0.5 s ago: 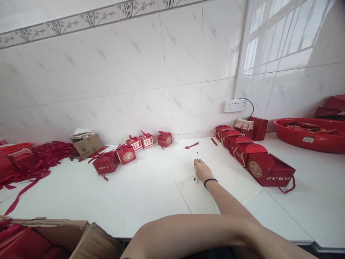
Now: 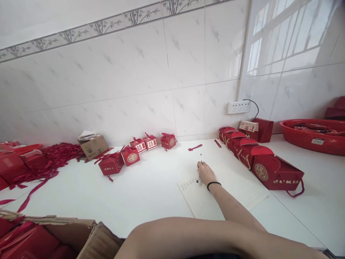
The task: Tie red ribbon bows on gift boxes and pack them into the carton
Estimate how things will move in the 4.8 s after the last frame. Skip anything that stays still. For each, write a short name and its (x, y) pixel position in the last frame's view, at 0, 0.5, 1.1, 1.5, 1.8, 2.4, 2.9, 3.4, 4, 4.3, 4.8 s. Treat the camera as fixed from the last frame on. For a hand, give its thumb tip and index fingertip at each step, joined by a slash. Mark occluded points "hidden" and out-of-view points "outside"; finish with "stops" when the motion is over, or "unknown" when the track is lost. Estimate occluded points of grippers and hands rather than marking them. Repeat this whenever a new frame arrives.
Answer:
red gift box with ribbon bow: (168, 142) (168, 142) (168, 142) (170, 138) (174, 138) (185, 144) (192, 163) (195, 170) (197, 173) (195, 172) (190, 170)
clear pen with black cap: (199, 172) (201, 175) (203, 169) (203, 168) (203, 169) (209, 164) (220, 173) (221, 168) stops
right hand: (200, 169)/(197, 167) (198, 167)/(197, 167) (199, 170)/(195, 167) (197, 171)/(195, 167) (197, 172)/(195, 167) (210, 164)/(202, 159) (217, 154)/(210, 154) (199, 157)/(200, 157) (197, 161)/(203, 164) (198, 161)/(200, 167) (198, 164)/(200, 170)

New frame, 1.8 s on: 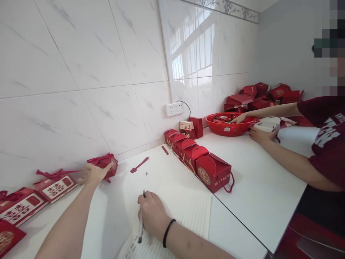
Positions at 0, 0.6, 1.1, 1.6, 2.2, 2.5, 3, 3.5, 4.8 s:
red gift box with ribbon bow: (105, 167) (116, 177) (122, 216) (128, 228) (130, 236) (126, 236) (118, 239) stops
clear pen with black cap: (142, 217) (148, 208) (162, 223) (147, 255) stops
left hand: (111, 163)/(91, 166) (118, 185)/(95, 175) (124, 246)/(87, 225) (115, 241)/(100, 214) (123, 245)/(120, 246) (115, 239)/(120, 236) (111, 236)/(110, 241) (110, 232)/(111, 238) (108, 235)/(110, 236)
right hand: (141, 213)/(139, 206) (156, 194)/(146, 190) (159, 179)/(153, 180) (128, 207)/(133, 201) (122, 220)/(139, 213) (124, 221)/(134, 224) (124, 228)/(132, 233) (122, 240)/(138, 239) outside

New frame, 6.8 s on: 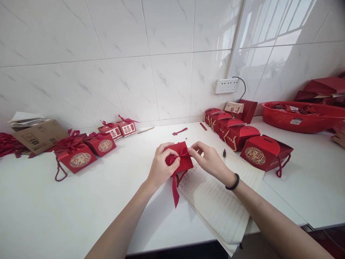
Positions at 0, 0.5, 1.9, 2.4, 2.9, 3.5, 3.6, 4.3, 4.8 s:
left hand: (177, 157)/(178, 158) (178, 160)/(180, 160) (174, 156)/(171, 158) (172, 154)/(173, 156) (171, 154)/(169, 156) (168, 158)/(170, 158) (168, 157)/(169, 159) (168, 158)/(170, 159) (173, 158)/(171, 161)
right hand: (189, 148)/(191, 153) (185, 153)/(189, 158) (191, 153)/(187, 148) (190, 152)/(187, 150) (189, 151)/(187, 147) (187, 158)/(189, 155) (188, 157)/(190, 156) (190, 152)/(189, 153) (188, 154)/(188, 157)

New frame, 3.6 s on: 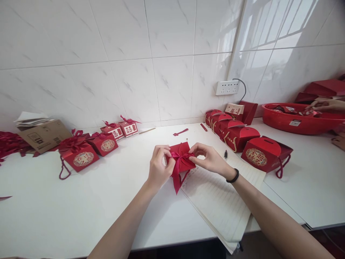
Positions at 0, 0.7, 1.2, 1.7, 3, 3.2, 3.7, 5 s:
left hand: (169, 157)/(170, 159) (169, 157)/(171, 159) (174, 158)/(172, 161) (173, 157)/(171, 158) (176, 159)/(177, 160) stops
right hand: (188, 157)/(190, 156) (191, 152)/(190, 153) (189, 154)/(189, 156) (192, 152)/(191, 154) (190, 148)/(190, 153) (192, 148)/(190, 155) (188, 152)/(194, 160) (192, 146)/(193, 151)

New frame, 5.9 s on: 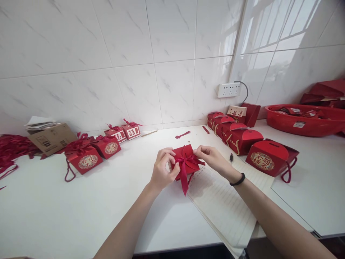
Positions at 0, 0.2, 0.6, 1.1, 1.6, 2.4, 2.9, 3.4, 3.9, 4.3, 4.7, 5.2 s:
red gift box with ribbon bow: (185, 162) (183, 162) (182, 162) (183, 163) (184, 165) (186, 184) (185, 175) (180, 163) stops
left hand: (175, 162)/(173, 167) (176, 164)/(171, 159) (175, 155)/(173, 161) (172, 158)/(173, 165) (165, 155)/(163, 164) (181, 164)/(179, 159) (179, 165)/(181, 161) (174, 156)/(174, 148) (171, 161)/(175, 151) (180, 161)/(181, 161) stops
right hand: (192, 149)/(200, 158) (192, 150)/(199, 159) (191, 152)/(198, 159) (190, 155)/(197, 163) (194, 151)/(203, 158) (188, 155)/(189, 166) (189, 152)/(191, 163) (190, 152)/(192, 161) (189, 150)/(194, 161) (191, 149)/(194, 161) (190, 167)/(195, 170) (189, 176)/(198, 178)

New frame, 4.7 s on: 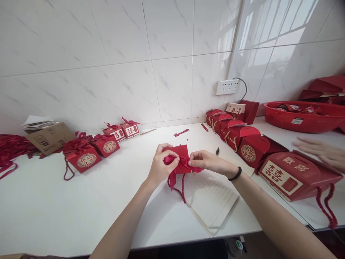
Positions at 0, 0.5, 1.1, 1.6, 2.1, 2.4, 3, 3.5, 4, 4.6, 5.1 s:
left hand: (177, 157)/(178, 159) (178, 157)/(178, 158) (178, 157)/(179, 159) (175, 156)/(168, 149) (166, 153)/(163, 161) (167, 152)/(163, 161) (169, 152)/(165, 151) (177, 155)/(178, 151) (178, 158)/(179, 158) (178, 160)/(180, 159) (176, 157)/(179, 159)
right hand: (187, 164)/(192, 167) (186, 174)/(196, 176) (191, 180)/(199, 183) (182, 155)/(191, 161) (183, 158)/(189, 161) (185, 153)/(195, 160) (189, 165)/(193, 167) (188, 169)/(190, 171) (189, 159)/(191, 159) (185, 157)/(194, 160) (185, 153)/(190, 152)

